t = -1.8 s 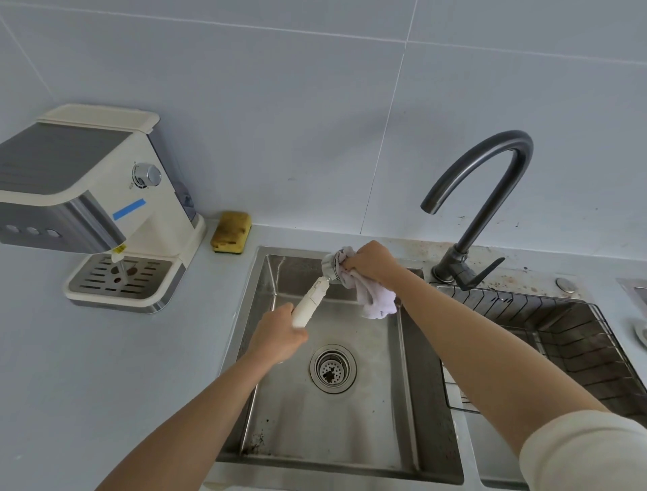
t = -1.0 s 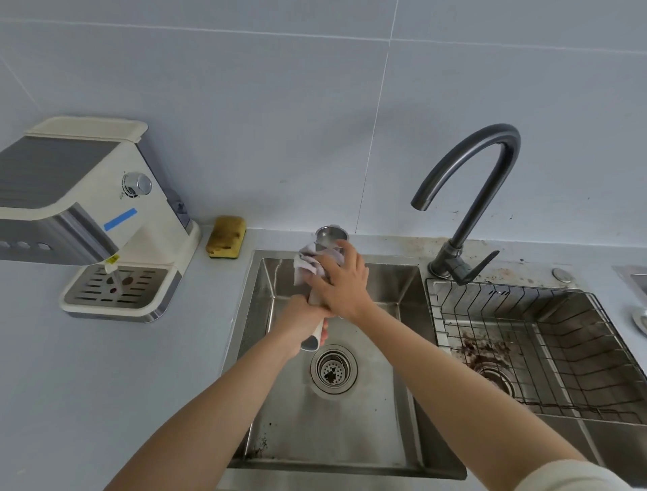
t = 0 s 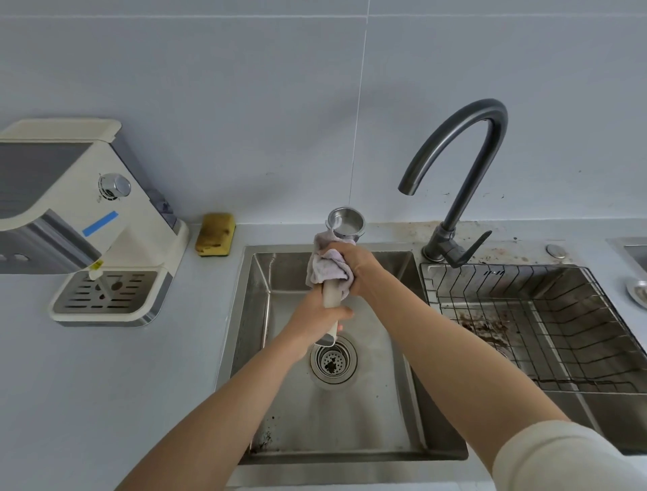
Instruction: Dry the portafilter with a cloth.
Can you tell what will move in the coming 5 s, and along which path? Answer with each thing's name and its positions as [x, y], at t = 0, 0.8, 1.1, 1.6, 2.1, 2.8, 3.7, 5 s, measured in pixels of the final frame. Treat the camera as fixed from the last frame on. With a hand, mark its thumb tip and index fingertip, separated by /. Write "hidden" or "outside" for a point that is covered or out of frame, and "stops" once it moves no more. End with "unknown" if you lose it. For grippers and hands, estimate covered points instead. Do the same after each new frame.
portafilter with cream handle: [334, 283] [331, 265] [324, 248] [324, 258] [307, 254] [302, 258] [274, 273] [278, 295]
pale lilac cloth: [330, 266] [333, 277] [329, 292] [330, 310] [322, 315] [319, 316] [327, 278] [319, 233]
left hand: [354, 312]/[348, 285] [350, 338]/[331, 253] [346, 325]/[314, 250] [337, 325]/[323, 256] [323, 259]/[328, 273] [311, 253]/[319, 271] [284, 267]/[284, 275] [287, 292]/[287, 298]
right hand: [323, 248]/[325, 253] [320, 252]/[317, 253] [304, 264]/[309, 274] [309, 287]/[311, 292] [301, 295]/[303, 298] [295, 315]/[309, 296] [318, 274]/[318, 260] [295, 240]/[305, 218]

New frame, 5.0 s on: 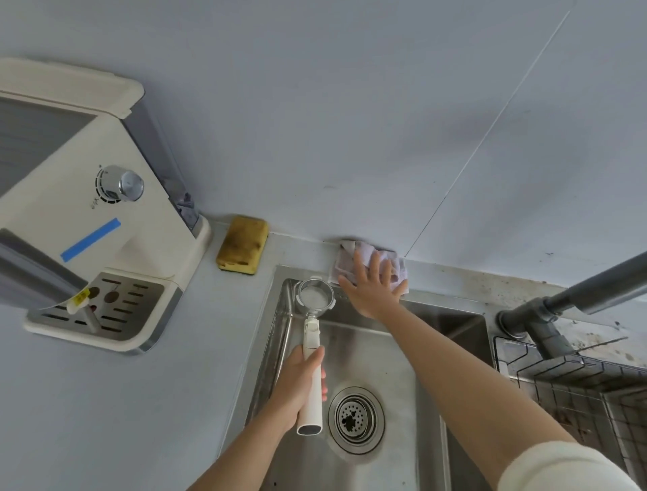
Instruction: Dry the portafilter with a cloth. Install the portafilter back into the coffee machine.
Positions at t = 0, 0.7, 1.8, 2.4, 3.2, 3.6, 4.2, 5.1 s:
portafilter with cream handle: [311, 349] [326, 373] outside outside outside outside [1, 269] outside
left hand: [324, 348]/[323, 357] [343, 372]/[343, 382] outside outside outside outside outside/[6, 245] outside
right hand: [342, 274]/[358, 246] [341, 335]/[365, 265] outside/[112, 457] outside outside outside/[40, 188] outside/[48, 172] [2, 171]/[60, 171]

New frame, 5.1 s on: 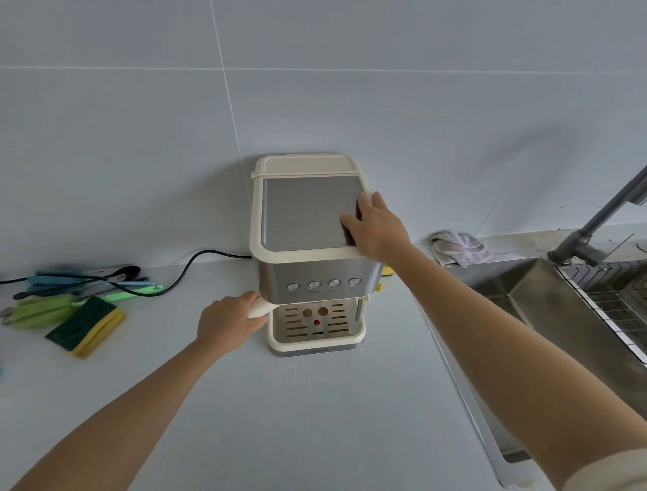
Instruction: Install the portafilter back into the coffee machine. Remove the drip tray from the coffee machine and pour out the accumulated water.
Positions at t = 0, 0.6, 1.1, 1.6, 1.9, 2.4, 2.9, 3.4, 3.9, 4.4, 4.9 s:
portafilter with cream handle: [263, 308] [292, 328] [308, 331] [312, 329] [313, 330] [312, 338] stops
cream drip tray with red float: [316, 328] [316, 328] [316, 328] [316, 328] [316, 328] [316, 328] [319, 330] [321, 330] [322, 354] [344, 402] [414, 451]
slotted metal drip grate: [316, 320] [316, 320] [316, 320] [316, 320] [316, 320] [316, 320] [316, 320] [324, 321] [323, 349] [346, 401] [426, 458]
left hand: [264, 305]/[253, 293] [302, 346]/[289, 337] [319, 349]/[308, 338] [322, 347]/[312, 334] [326, 332]/[312, 331] [286, 348]/[273, 331] [298, 357]/[272, 308] [295, 352]/[274, 323] [299, 386]/[276, 337] [321, 442]/[297, 378] outside/[354, 421]
right hand: [345, 213]/[356, 210] [344, 214]/[355, 211] [348, 210]/[360, 202] [350, 212]/[360, 205] [355, 206]/[362, 203] [389, 314]/[397, 292] [333, 356]/[346, 312] [337, 352]/[349, 310] [345, 382]/[357, 330] [370, 436]/[382, 375] outside/[456, 412]

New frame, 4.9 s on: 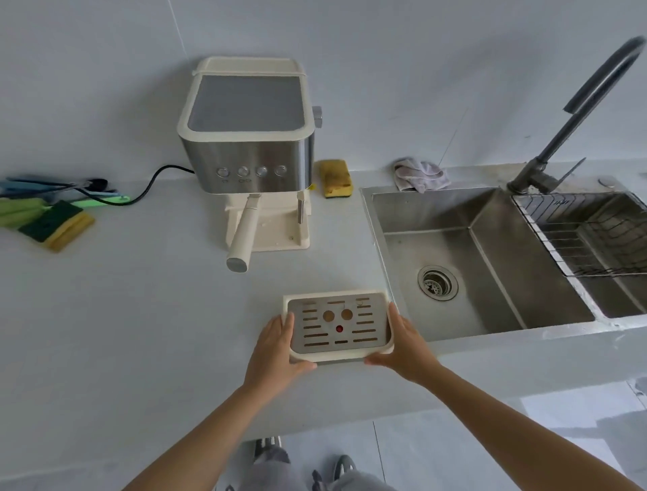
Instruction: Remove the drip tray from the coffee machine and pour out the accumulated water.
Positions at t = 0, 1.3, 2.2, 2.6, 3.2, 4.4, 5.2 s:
cream drip tray with red float: [338, 327] [359, 345] [359, 345] [359, 345] [359, 345] [355, 342] [363, 326]
slotted metal drip grate: [338, 323] [363, 343] [318, 330] [247, 339] [245, 351] [239, 351] [239, 351]
left hand: [316, 359]/[289, 304] [360, 361]/[349, 332] [314, 359]/[308, 320] [243, 370]/[238, 333] [239, 377]/[237, 342] [338, 387]/[305, 317] [337, 367]/[313, 295]
right hand: [361, 357]/[381, 302] [370, 364]/[358, 328] [331, 359]/[319, 319] [262, 367]/[255, 328] [259, 375]/[254, 336] [377, 374]/[398, 301] [384, 367]/[406, 301]

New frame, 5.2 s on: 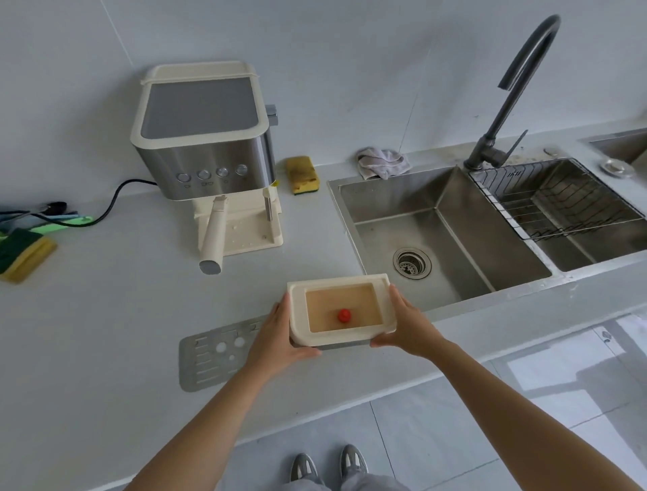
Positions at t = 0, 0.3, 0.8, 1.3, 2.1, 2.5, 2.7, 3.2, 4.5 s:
cream drip tray with red float: [342, 311] [357, 275] [419, 214] [457, 200] [457, 196] [450, 202] [446, 206] [446, 215] [446, 194]
left hand: [322, 352]/[290, 288] [337, 307]/[312, 250] [405, 240]/[376, 198] [452, 220]/[415, 185] [454, 189]/[423, 168] [452, 181]/[424, 162] [451, 179]/[420, 163] [447, 176]/[416, 173] [424, 188]/[424, 192]
right hand: [366, 345]/[380, 281] [381, 307]/[390, 258] [449, 232]/[446, 196] [494, 214]/[476, 188] [481, 209]/[480, 201] [472, 215]/[465, 219] [466, 217]/[455, 230] [465, 215]/[453, 233] [474, 210]/[475, 186]

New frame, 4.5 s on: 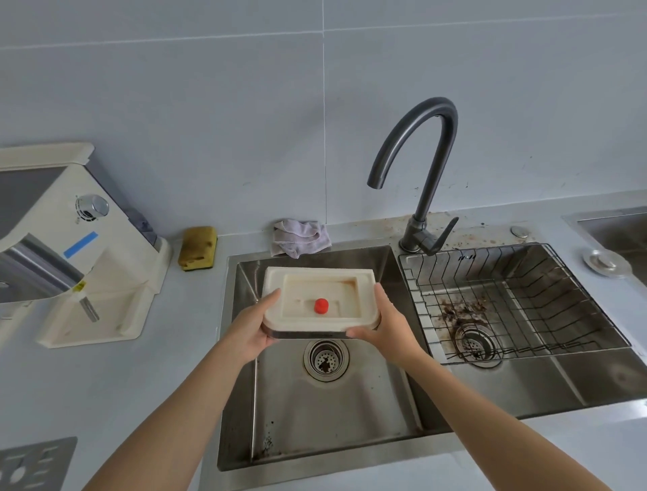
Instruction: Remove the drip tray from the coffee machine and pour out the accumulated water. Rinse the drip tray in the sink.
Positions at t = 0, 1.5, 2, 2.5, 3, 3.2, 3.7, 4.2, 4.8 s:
cream drip tray with red float: [320, 302] [361, 271] [341, 272] [332, 272] [330, 273] [331, 274] [337, 278] [357, 269] [382, 261]
left hand: [283, 295]/[286, 300] [332, 275]/[333, 270] [306, 279]/[311, 271] [298, 281]/[303, 274] [294, 282]/[300, 275] [295, 283]/[302, 276] [295, 281]/[299, 274] [309, 269]/[321, 265] [335, 258]/[345, 257]
right hand: [343, 331]/[359, 294] [445, 222]/[438, 229] [455, 231]/[449, 230] [454, 232]/[450, 228] [437, 236]/[431, 247] [397, 259]/[398, 255] [385, 276]/[376, 265] [407, 269]/[395, 258] [433, 261]/[424, 251]

